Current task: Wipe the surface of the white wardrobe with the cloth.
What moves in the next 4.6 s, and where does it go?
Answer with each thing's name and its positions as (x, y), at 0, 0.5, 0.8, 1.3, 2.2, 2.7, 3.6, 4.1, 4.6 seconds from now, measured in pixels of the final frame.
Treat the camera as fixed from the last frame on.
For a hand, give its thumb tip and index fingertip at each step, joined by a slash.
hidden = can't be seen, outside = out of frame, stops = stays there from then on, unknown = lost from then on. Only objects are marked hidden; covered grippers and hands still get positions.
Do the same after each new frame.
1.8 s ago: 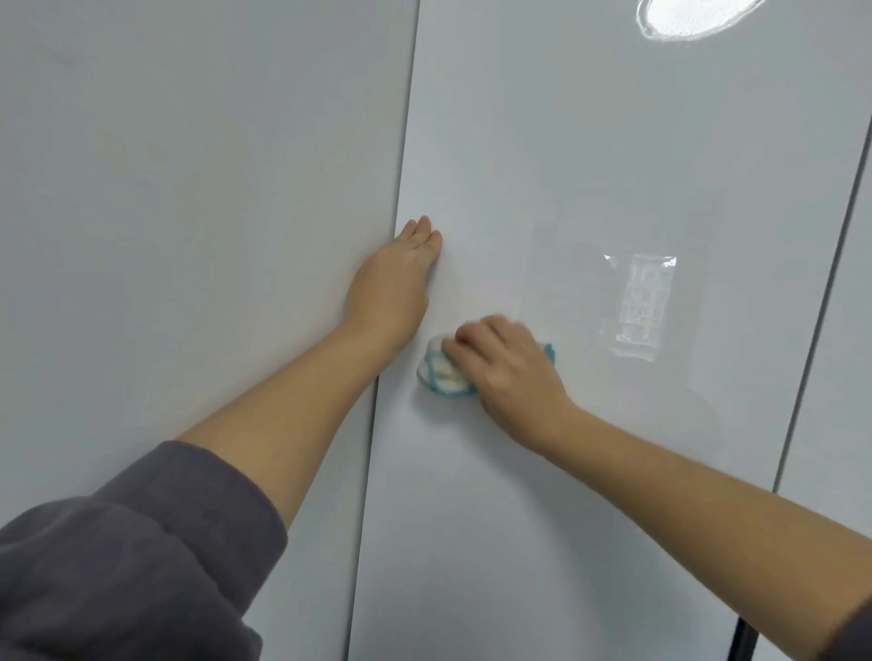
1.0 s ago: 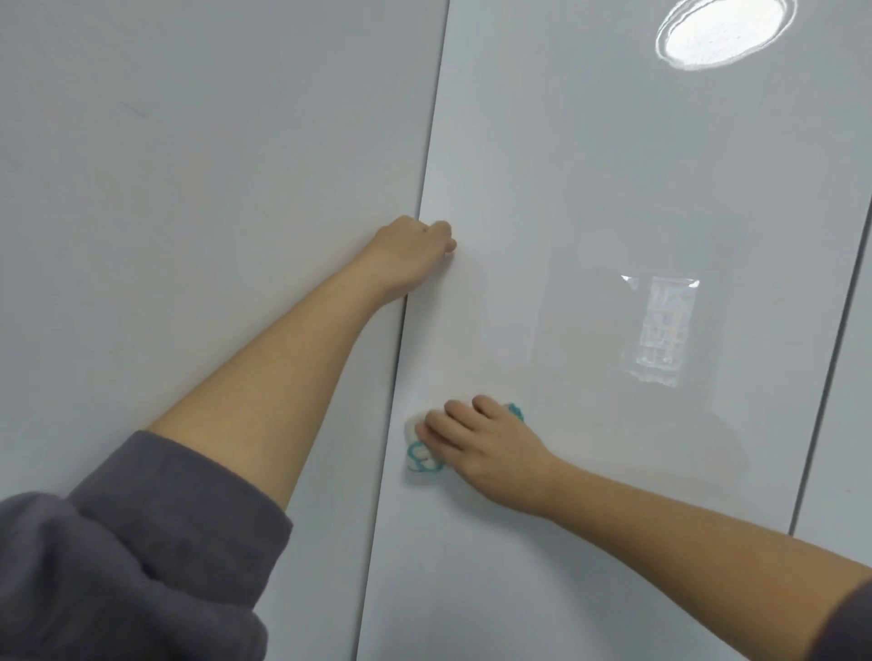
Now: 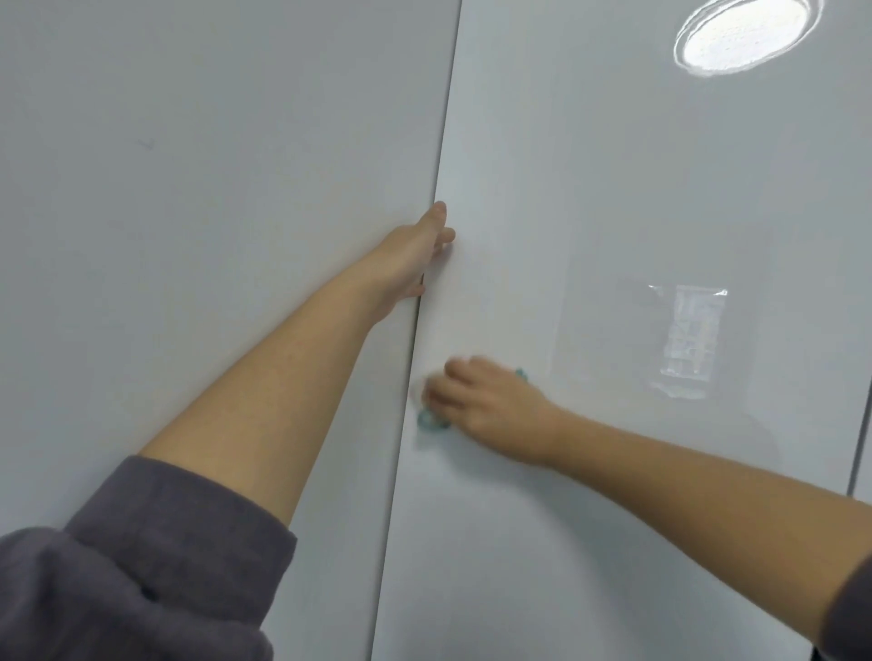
white cloth with teal trim: (439, 406) (488, 429) (516, 436) (632, 392) (789, 120) (736, 42) (569, 88) (542, 298) (531, 79)
left hand: (443, 207)/(453, 237) (458, 223)/(458, 239) (461, 266)/(456, 274) (464, 293)/(450, 249) (617, 228)/(610, 175) (572, 189)/(567, 131) (442, 183)/(456, 131) (443, 178)/(458, 123) (442, 176)/(454, 119)
right hand: (447, 393)/(447, 401) (498, 419)/(493, 422) (529, 424)/(515, 421) (652, 384)/(624, 370) (851, 102)/(791, 97) (776, 31)/(730, 35) (600, 85)/(564, 79) (554, 282)/(530, 284) (568, 80)/(535, 76)

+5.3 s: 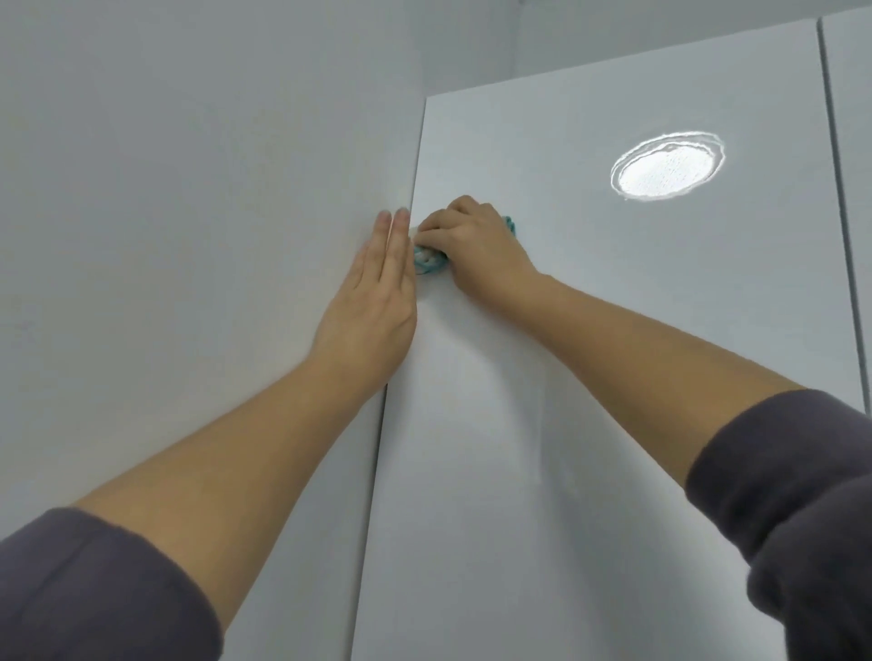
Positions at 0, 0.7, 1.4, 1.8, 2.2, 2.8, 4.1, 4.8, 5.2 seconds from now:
white cloth with teal trim: (433, 256) (500, 377) (580, 477) (628, 550) (636, 555) (663, 492) outside outside (432, 659)
left hand: (390, 284)/(408, 222) (479, 376)/(470, 339) (535, 494)/(548, 443) (608, 526)/(598, 507) (590, 522)/(613, 472) (663, 538)/(661, 492) outside outside outside/(423, 625)
right hand: (458, 246)/(422, 243) (534, 377)/(507, 367) (630, 515)/(612, 473) (632, 621)/(654, 576) outside/(684, 623) outside outside outside outside

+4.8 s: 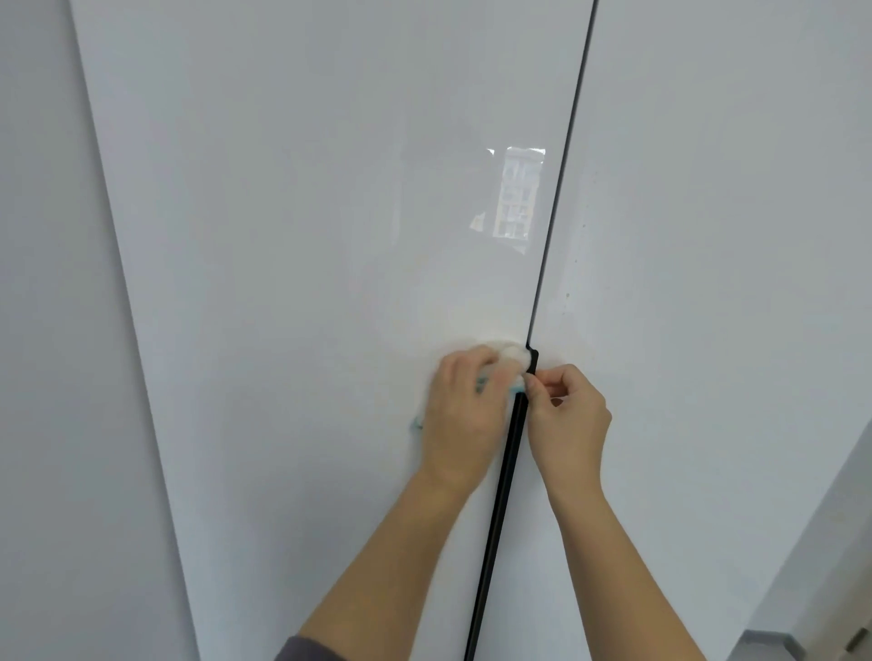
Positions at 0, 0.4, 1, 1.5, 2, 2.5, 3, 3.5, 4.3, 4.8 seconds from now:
white cloth with teal trim: (501, 369) (210, 327) (255, 306) (240, 344) (441, 388) (170, 373) (295, 401) (469, 425) (181, 453) (372, 438)
left hand: (483, 377)/(503, 349) (214, 332)/(197, 305) (239, 326)/(240, 300) (253, 359)/(230, 335) (436, 393)/(449, 385) (171, 393)/(168, 362) (304, 406)/(286, 387) (457, 430)/(469, 424) (176, 453)/(162, 432) (381, 450)/(374, 426)
right hand: (531, 375)/(531, 385) (529, 375)/(530, 387) (530, 374)/(528, 385) (528, 374)/(527, 385) (530, 374)/(530, 385) (530, 376)/(528, 383) (529, 375)/(527, 384) (531, 380)/(528, 388) (526, 386)/(523, 394) (524, 393)/(524, 401)

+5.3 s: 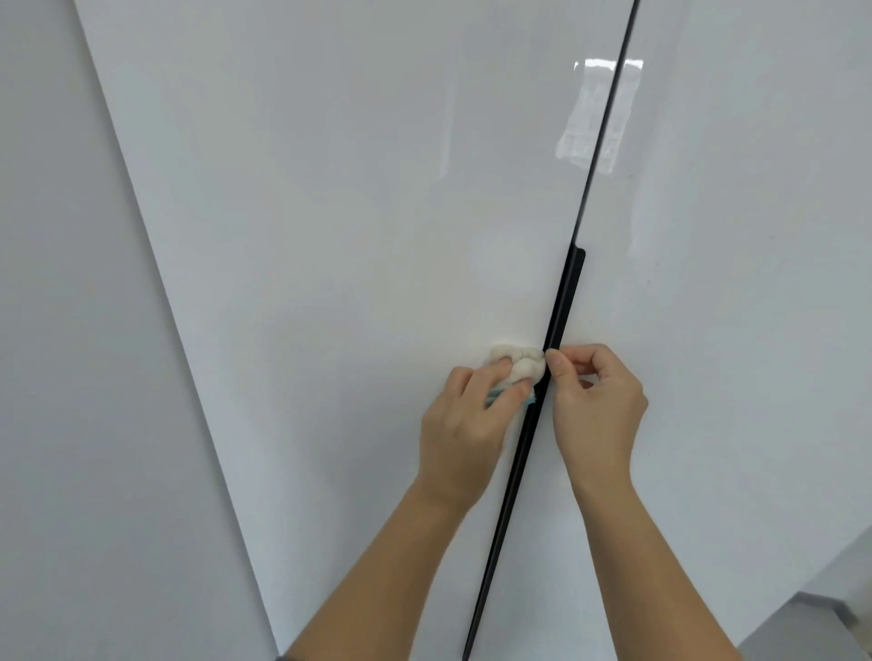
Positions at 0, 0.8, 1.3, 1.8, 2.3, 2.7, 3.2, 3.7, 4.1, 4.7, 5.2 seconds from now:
white cloth with teal trim: (514, 373) (232, 396) (223, 394) (354, 390) (492, 428) (455, 451) (237, 386) (376, 389) (462, 501) (404, 534) (446, 500)
left hand: (504, 384)/(516, 385) (218, 401)/(215, 379) (199, 403)/(195, 381) (350, 403)/(354, 385) (468, 434)/(501, 426) (414, 448)/(451, 449) (219, 411)/(217, 388) (377, 408)/(377, 384) (437, 497)/(471, 496) (396, 533)/(408, 509) (327, 499)/(321, 475)
right hand: (554, 349)/(552, 354) (534, 412)/(529, 423) (544, 421)/(541, 425) (547, 420)/(542, 416) (544, 422)/(537, 418) (538, 438)/(535, 420) (535, 448)/(530, 429) (537, 442)/(538, 417) (526, 461)/(523, 426) (414, 540)/(399, 510) (431, 506)/(463, 462)

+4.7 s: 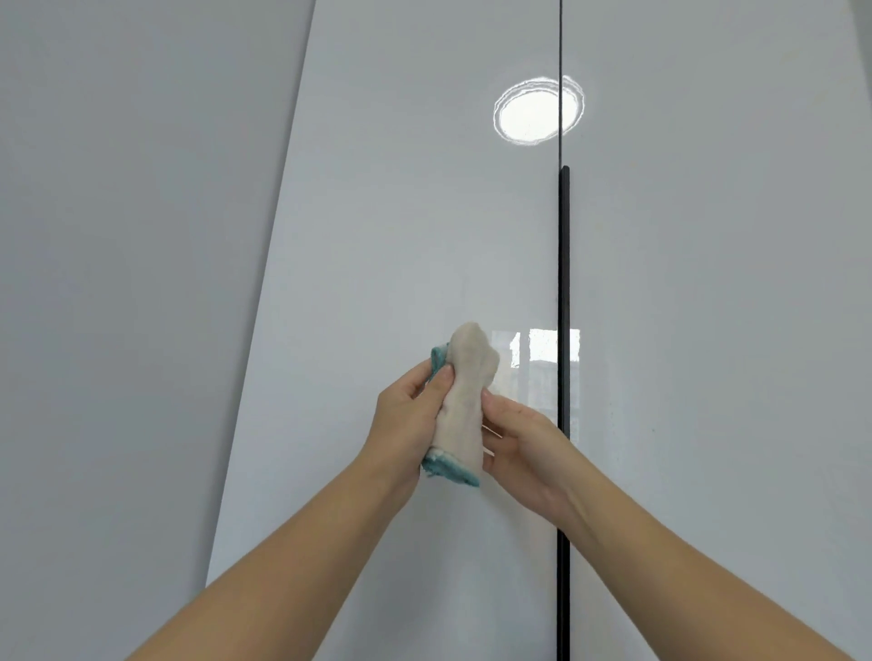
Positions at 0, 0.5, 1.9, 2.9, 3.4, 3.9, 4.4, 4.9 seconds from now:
white cloth with teal trim: (461, 403) (502, 350) (499, 525) (411, 559) (388, 306) (329, 510) (319, 299) (299, 341)
left hand: (457, 365)/(465, 362) (374, 380)/(372, 355) (439, 502)/(458, 505) (363, 537)/(369, 543) (320, 313)/(339, 307) (266, 491)/(289, 489) (252, 300)/(281, 296) (230, 338)/(253, 346)
right hand: (474, 393)/(450, 400) (491, 333)/(515, 296) (535, 525)/(507, 501) (444, 536)/(422, 539) (426, 308)/(398, 296) (373, 492)/(344, 496) (358, 303)/(328, 292) (343, 347)/(306, 330)

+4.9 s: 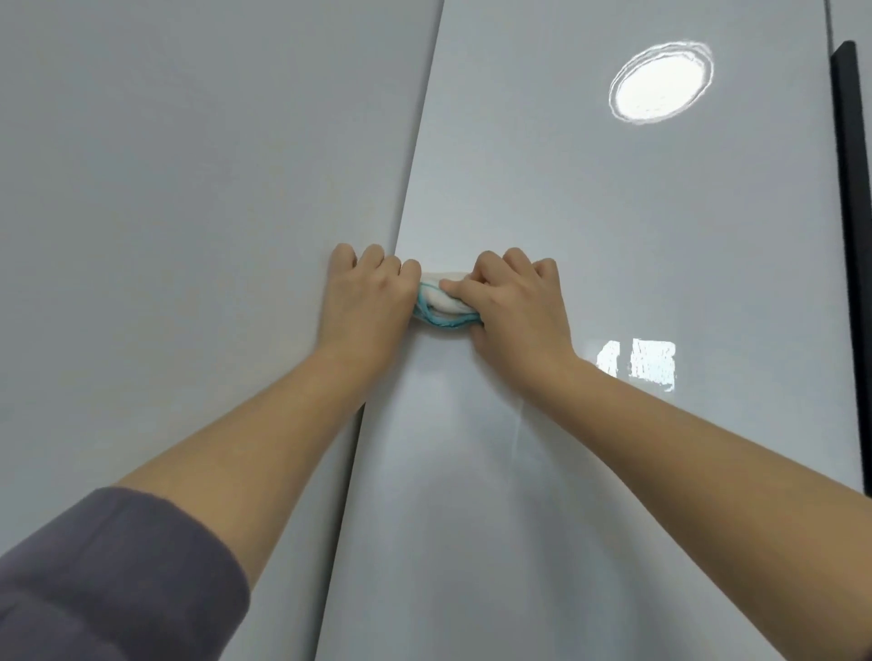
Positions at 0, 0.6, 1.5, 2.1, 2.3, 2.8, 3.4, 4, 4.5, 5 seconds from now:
white cloth with teal trim: (444, 300) (419, 537) outside (550, 550) outside (614, 561) outside outside outside outside
left hand: (370, 287)/(391, 303) (339, 549)/(360, 536) outside (448, 530)/(477, 517) outside (521, 539)/(537, 523) outside outside outside outside
right hand: (493, 314)/(450, 289) (485, 527)/(434, 516) outside (621, 546)/(566, 524) outside (700, 556)/(635, 539) outside outside outside outside

